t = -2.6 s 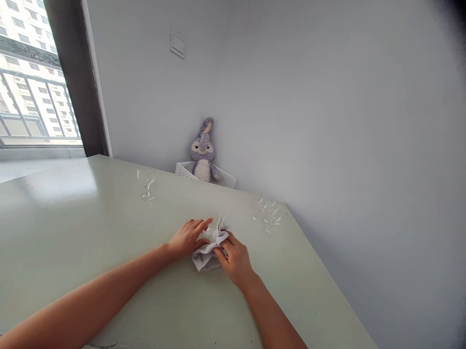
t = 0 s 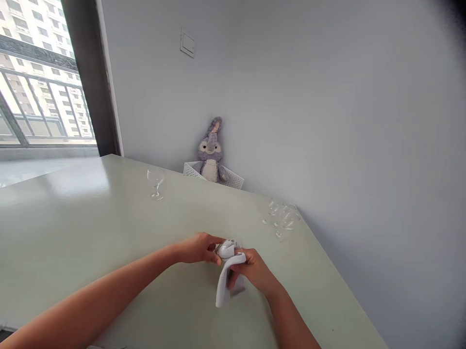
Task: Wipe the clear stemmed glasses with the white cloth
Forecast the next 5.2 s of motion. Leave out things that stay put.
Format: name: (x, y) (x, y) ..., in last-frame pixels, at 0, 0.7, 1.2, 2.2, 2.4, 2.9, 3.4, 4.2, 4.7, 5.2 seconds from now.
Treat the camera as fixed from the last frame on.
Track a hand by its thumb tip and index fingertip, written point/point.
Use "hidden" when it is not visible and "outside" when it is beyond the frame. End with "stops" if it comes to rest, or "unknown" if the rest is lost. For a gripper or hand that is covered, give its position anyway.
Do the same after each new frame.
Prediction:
white cloth: (229, 268) (225, 262) (233, 259) (252, 228) (227, 235) (228, 239) (227, 234) (203, 277) stops
clear stemmed glass: (226, 249) (226, 246) (232, 243) (212, 212) (220, 232) (230, 225) (223, 222) (229, 227) (272, 219) (274, 217)
left hand: (223, 262)/(228, 245) (217, 251)/(219, 246) (220, 247)/(217, 249) (203, 220)/(200, 225) (207, 231)/(205, 237) (218, 233)/(218, 237) (217, 232)/(218, 238) (222, 236)/(226, 224) (222, 236)/(222, 227) (221, 236)/(223, 230)
right hand: (231, 261)/(230, 267) (228, 261)/(228, 263) (236, 264)/(234, 265) (249, 242)/(246, 233) (224, 259)/(218, 241) (246, 233)/(232, 232) (224, 248)/(218, 238) (222, 236)/(219, 233) (262, 230)/(261, 235) (267, 227)/(265, 231)

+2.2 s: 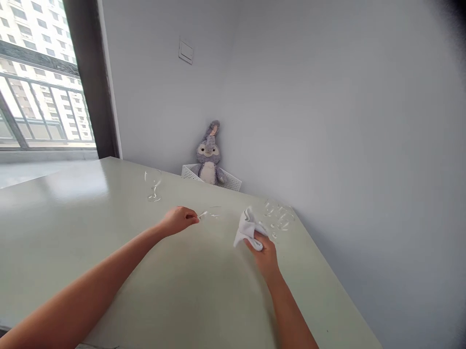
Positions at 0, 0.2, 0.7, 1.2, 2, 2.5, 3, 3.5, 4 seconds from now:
white cloth: (248, 229) (222, 236) (224, 240) (223, 235) (198, 278) (198, 278) (198, 278) (198, 278) (186, 269)
clear stemmed glass: (208, 213) (215, 232) (224, 225) (218, 222) (223, 227) (267, 221) (270, 218) (264, 225) (264, 225)
left hand: (198, 220)/(196, 226) (202, 232)/(200, 238) (213, 234)/(213, 237) (212, 233)/(213, 238) (216, 236)/(221, 225) (217, 236)/(217, 228) (216, 237)/(218, 231) (187, 208)/(187, 206) unknown
right hand: (242, 242)/(241, 233) (218, 259)/(212, 241) (240, 233)/(226, 233) (218, 248)/(213, 239) (217, 236)/(213, 233) (258, 232)/(257, 237) (263, 229)/(261, 233) (230, 246)/(230, 247) (176, 300)/(178, 275)

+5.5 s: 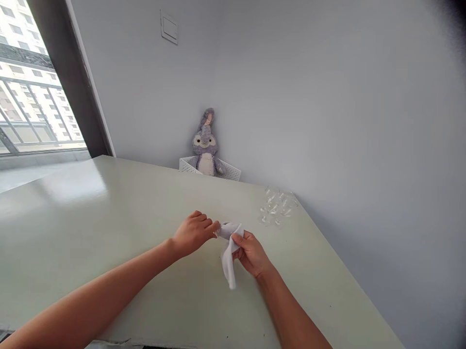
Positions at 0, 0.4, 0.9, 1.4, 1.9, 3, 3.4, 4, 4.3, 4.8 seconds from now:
white cloth: (231, 249) (240, 247) (237, 247) (236, 243) (232, 244) (234, 230) (232, 227) (214, 260) (228, 232) (224, 242)
clear stemmed glass: (224, 231) (229, 236) (228, 236) (226, 234) (227, 228) (231, 229) (229, 221) (216, 226) (208, 219) (205, 215)
left hand: (215, 233)/(218, 228) (224, 241)/(223, 247) (222, 239)/(220, 249) (219, 235)/(215, 244) (215, 231)/(218, 228) (219, 237)/(221, 236) (218, 229)/(222, 221) (222, 232)/(227, 221) (215, 218)/(212, 210) (211, 214)/(211, 214)
right hand: (233, 233)/(227, 234) (241, 238)/(233, 241) (237, 242)/(232, 244) (235, 244)/(230, 240) (233, 238)/(228, 238) (240, 226)/(233, 223) (238, 227)/(226, 222) (225, 237)/(220, 242) (233, 231)/(227, 232) (222, 240)/(218, 236)

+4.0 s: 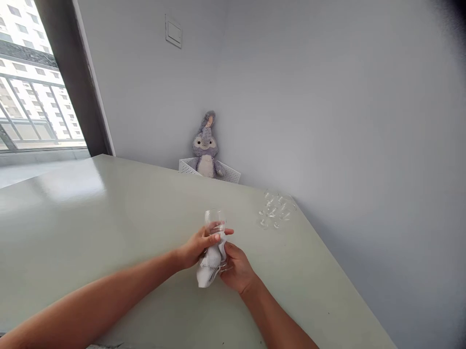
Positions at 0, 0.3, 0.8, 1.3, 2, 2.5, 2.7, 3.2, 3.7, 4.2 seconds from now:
white cloth: (211, 263) (226, 235) (222, 244) (208, 252) (208, 252) (208, 252) (208, 252) (210, 238) (236, 271) (239, 238)
clear stemmed glass: (215, 229) (206, 221) (203, 217) (234, 220) (269, 225) (280, 221) (280, 224) stops
left hand: (221, 234)/(226, 223) (214, 220)/(211, 212) (210, 216)/(210, 216) unknown
right hand: (224, 239)/(218, 245) (232, 233)/(226, 235) (220, 243)/(216, 238) (229, 241)/(225, 230) (258, 236)/(257, 236) (275, 234)/(276, 235) (277, 241)/(278, 239) (222, 253)/(218, 241) (255, 304)/(245, 288) (265, 275)/(258, 274)

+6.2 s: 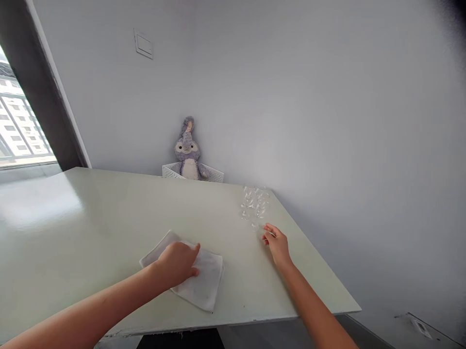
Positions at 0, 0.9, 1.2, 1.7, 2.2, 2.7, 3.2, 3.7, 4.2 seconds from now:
white cloth: (186, 271) (197, 283) stops
clear stemmed glass: (247, 207) (246, 209) (243, 204) (186, 198) (162, 192) stops
clear stemmed glass: (256, 213) (223, 217) (220, 215) (148, 195) (139, 191) stops
clear stemmed glass: hidden hidden hidden (245, 197) (245, 197) (245, 197) (245, 197) (246, 197) (207, 198)
left hand: (197, 272)/(199, 246) (217, 232)/(216, 219) (222, 225)/(221, 225) (155, 200)/(156, 202) (147, 197)/(148, 197) (146, 199)/(148, 197) (137, 201)/(131, 191) (133, 202)/(127, 193) (130, 204)/(126, 196)
right hand: (265, 232)/(265, 225) (246, 217)/(247, 211) (235, 208)/(238, 208) (179, 206)/(180, 205) (157, 200)/(157, 199) (156, 198)/(156, 196) (219, 208)/(222, 204) (237, 200)/(241, 198) (202, 207)/(205, 206)

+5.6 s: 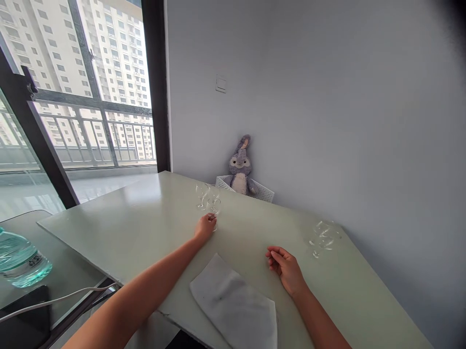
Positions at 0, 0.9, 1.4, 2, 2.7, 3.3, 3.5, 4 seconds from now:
clear stemmed glass: (212, 208) (195, 203) (194, 202) (194, 201) stops
clear stemmed glass: (321, 243) (321, 243) (321, 243) (321, 243) (298, 243) (220, 205) (214, 203) (209, 207)
left hand: (215, 220)/(215, 217) (195, 212)/(196, 208) (196, 212)/(196, 208) (195, 211)/(196, 207) (196, 213)/(197, 205) stops
right hand: (271, 251)/(269, 250) (285, 250)/(286, 246) (297, 261)/(300, 260) (326, 261)/(338, 259) (289, 241)/(295, 239) (211, 213)/(214, 211) (207, 210)/(209, 207) (237, 223)/(240, 216)

